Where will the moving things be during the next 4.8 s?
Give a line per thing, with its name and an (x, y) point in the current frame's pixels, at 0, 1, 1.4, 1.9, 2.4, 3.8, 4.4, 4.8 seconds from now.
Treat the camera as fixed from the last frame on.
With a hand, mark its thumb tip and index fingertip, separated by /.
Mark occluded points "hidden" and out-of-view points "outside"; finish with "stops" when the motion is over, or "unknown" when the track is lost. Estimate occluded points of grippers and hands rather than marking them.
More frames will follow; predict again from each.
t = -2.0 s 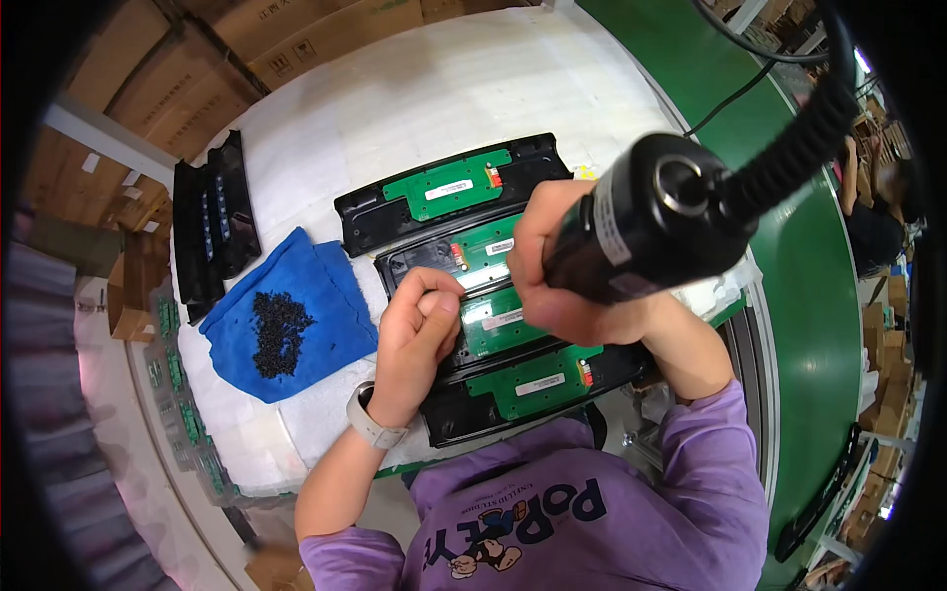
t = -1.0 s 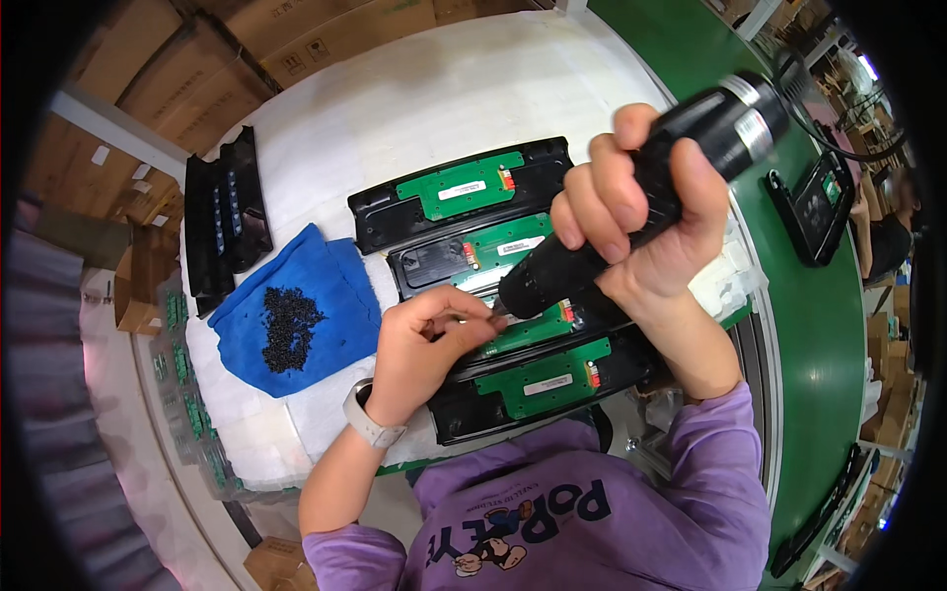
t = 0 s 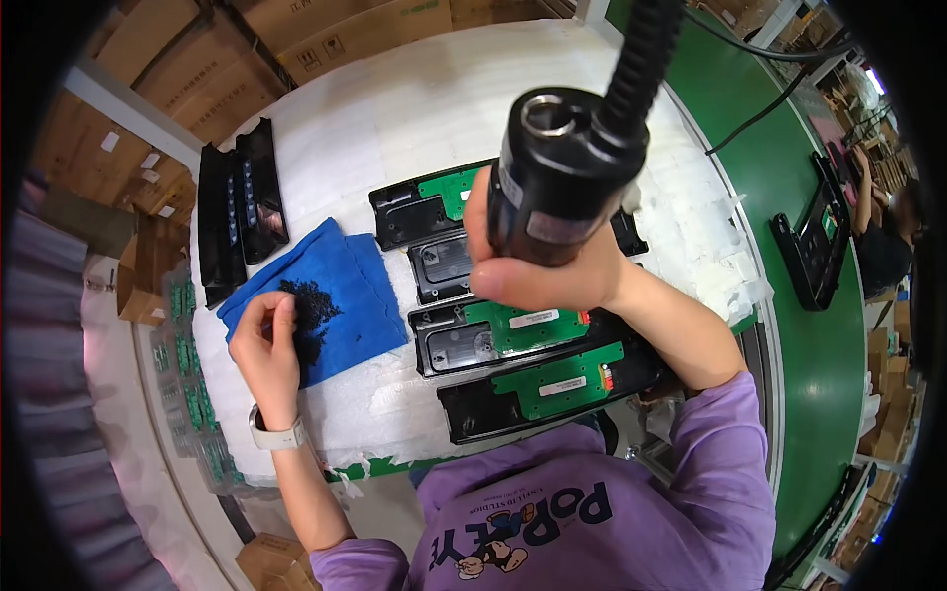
black corded electric screwdriver: (556, 185) (698, 216) (702, 246) (645, 195) (621, 215) (665, 216) (635, 263) (626, 288)
left hand: (287, 301)/(291, 303) (487, 308)/(496, 304) (488, 311)/(498, 303) (468, 300)/(476, 299) (464, 294)/(476, 294) (482, 327)/(484, 309) (410, 275)/(428, 266) (422, 272)/(443, 277)
right hand: (473, 294)/(486, 255) (763, 210)/(701, 153) (769, 265)/(695, 189) (568, 247)/(554, 202) (507, 291)/(523, 245) (712, 184)/(650, 161) (531, 362)/(525, 290) (513, 394)/(518, 339)

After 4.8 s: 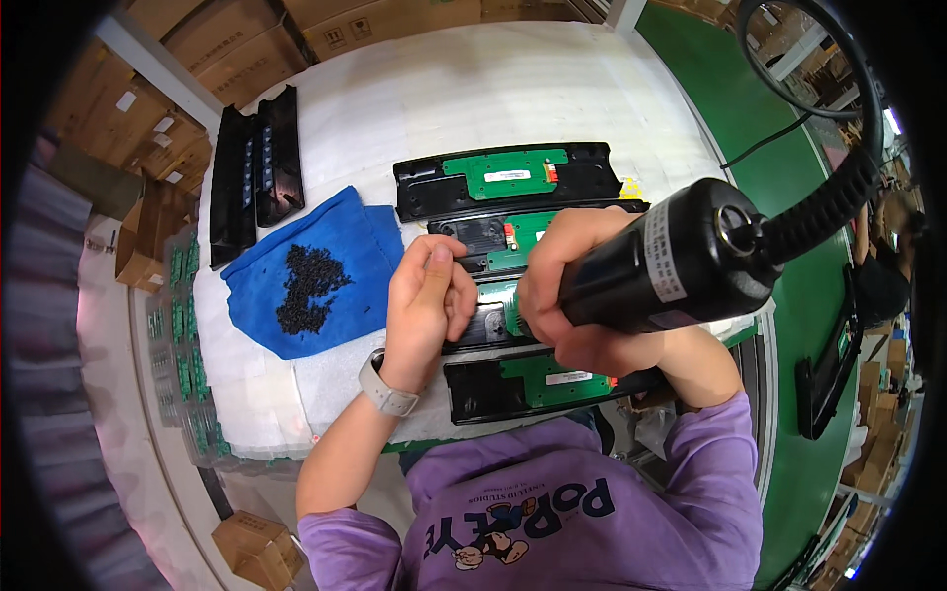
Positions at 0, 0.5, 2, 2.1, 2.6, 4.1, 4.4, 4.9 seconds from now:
black corded electric screwdriver: (658, 266) (638, 298) (704, 241) (710, 248) (703, 288) (701, 223) (763, 188) (741, 176)
left hand: (442, 246)/(462, 254) (469, 251)/(470, 251) (450, 248)/(467, 246) (449, 246)/(466, 249) (472, 257)/(479, 267) (526, 327)/(520, 292) (318, 291)/(296, 274) (295, 277)/(292, 276)
right hand: (539, 365)/(551, 307) (527, 372)/(544, 339) (610, 306)/(611, 247) (596, 318)/(607, 260) (583, 358)/(592, 297) (773, 197)/(721, 165) (741, 206)/(701, 176) (690, 197)/(677, 175)

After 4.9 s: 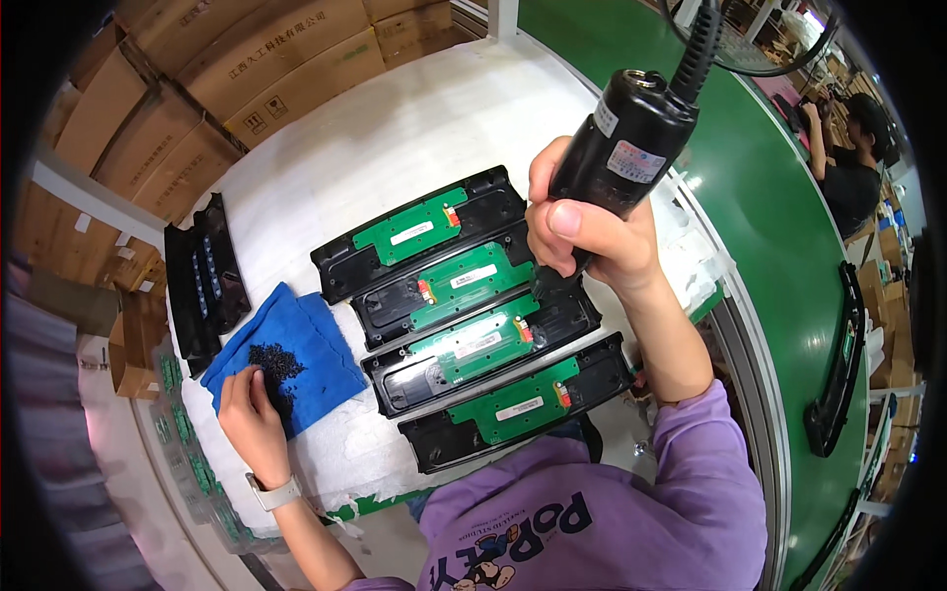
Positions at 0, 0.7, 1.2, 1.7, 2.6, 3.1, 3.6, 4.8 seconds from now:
black corded electric screwdriver: (610, 163) (580, 185) (636, 240) (598, 230) (593, 222) (607, 223) (602, 276) (548, 248)
left hand: (257, 375)/(255, 373) (420, 331)/(426, 332) (449, 354)/(460, 350) (462, 366)/(461, 358) (464, 369)/(459, 362) (446, 353)/(447, 351) (443, 350)/(449, 348) (422, 357)/(424, 350)
right hand: (549, 212)/(541, 189) (511, 258)/(522, 230) (711, 226)/(630, 183) (620, 208)/(549, 195) (598, 172)/(535, 173) (524, 313)/(518, 265) (498, 362)/(512, 324) (627, 197)/(520, 177)

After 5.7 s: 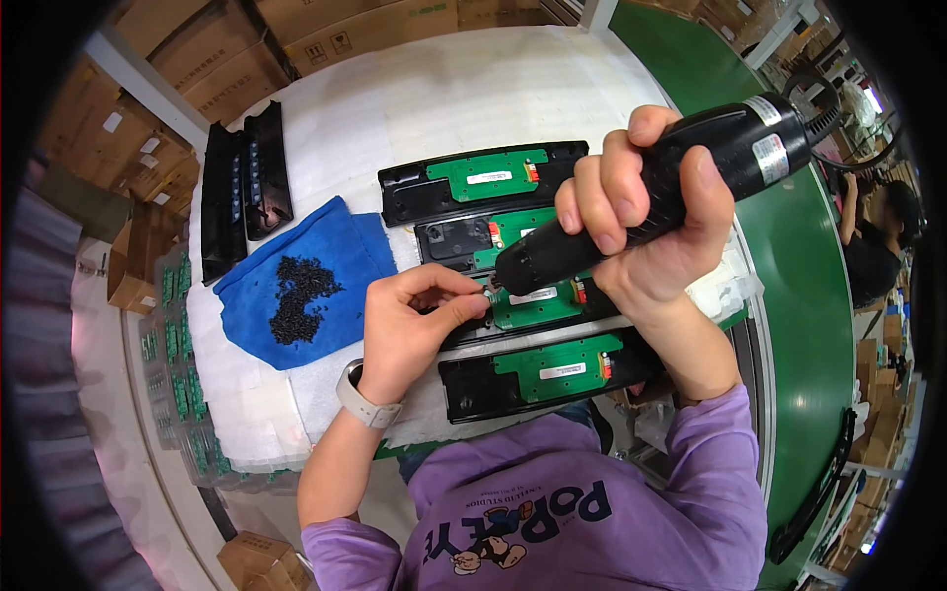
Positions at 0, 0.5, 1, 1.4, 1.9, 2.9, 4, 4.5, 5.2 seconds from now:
black corded electric screwdriver: (663, 189) (534, 141) (489, 166) (480, 175) (735, 194) (686, 250) (658, 267) (682, 248) (647, 261)
left hand: (480, 298)/(476, 287) (310, 294)/(285, 278) (289, 288)/(284, 290) (340, 263)/(344, 271) (482, 300)/(489, 291) (492, 326)/(499, 308) (510, 374)/(512, 358) (510, 406)/(526, 381) (504, 412)/(525, 384)
right hand: (705, 147)/(651, 125) (469, 183)/(458, 168) (416, 273)/(427, 238) (415, 288)/(409, 237) (796, 211)/(703, 139) (754, 200)/(699, 164) (565, 360)/(560, 304) (583, 343)/(565, 275) (531, 368)/(526, 302)

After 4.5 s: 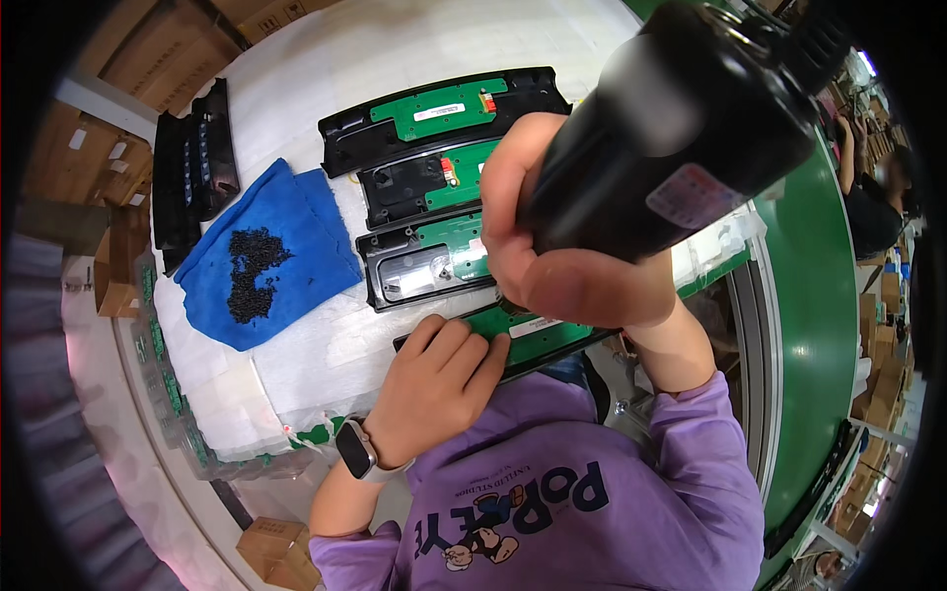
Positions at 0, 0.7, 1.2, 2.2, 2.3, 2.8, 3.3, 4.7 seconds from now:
black corded electric screwdriver: (658, 151) (608, 170) (510, 269) (671, 191) (667, 192) (749, 208) (731, 185) (717, 254)
left hand: (480, 368)/(495, 339) (473, 376)/(492, 342) (475, 379)/(480, 353) (446, 332)/(445, 320) (449, 334)/(446, 316) (520, 390)/(507, 318) (514, 374)/(512, 333) (240, 255)/(237, 252)
right hand: (522, 291)/(500, 203) (462, 329)/(447, 242) (452, 405)/(419, 332) (777, 175)/(668, 122) (773, 190)/(655, 130) (756, 257)/(667, 178) (633, 252)/(618, 191) (721, 367)/(666, 228)

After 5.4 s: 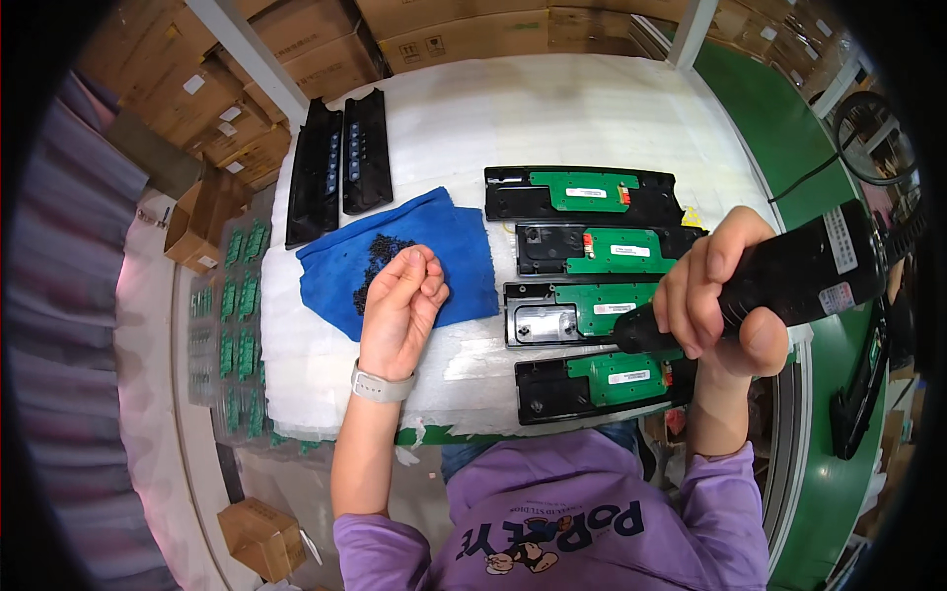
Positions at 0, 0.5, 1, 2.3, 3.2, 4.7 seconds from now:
black corded electric screwdriver: (762, 288) (756, 283) (731, 262) (680, 328) (726, 291) (749, 340)
left hand: (413, 252)/(429, 254) (523, 309)/(536, 316) (545, 342)/(548, 337) (541, 317)/(548, 324) (549, 351)/(555, 342) (499, 296)/(519, 307)
right hand: (762, 329)/(722, 257) (830, 305)/(762, 222) (764, 256)/(698, 209) (571, 395)/(589, 360) (795, 299)/(750, 247) (717, 371)/(708, 309)

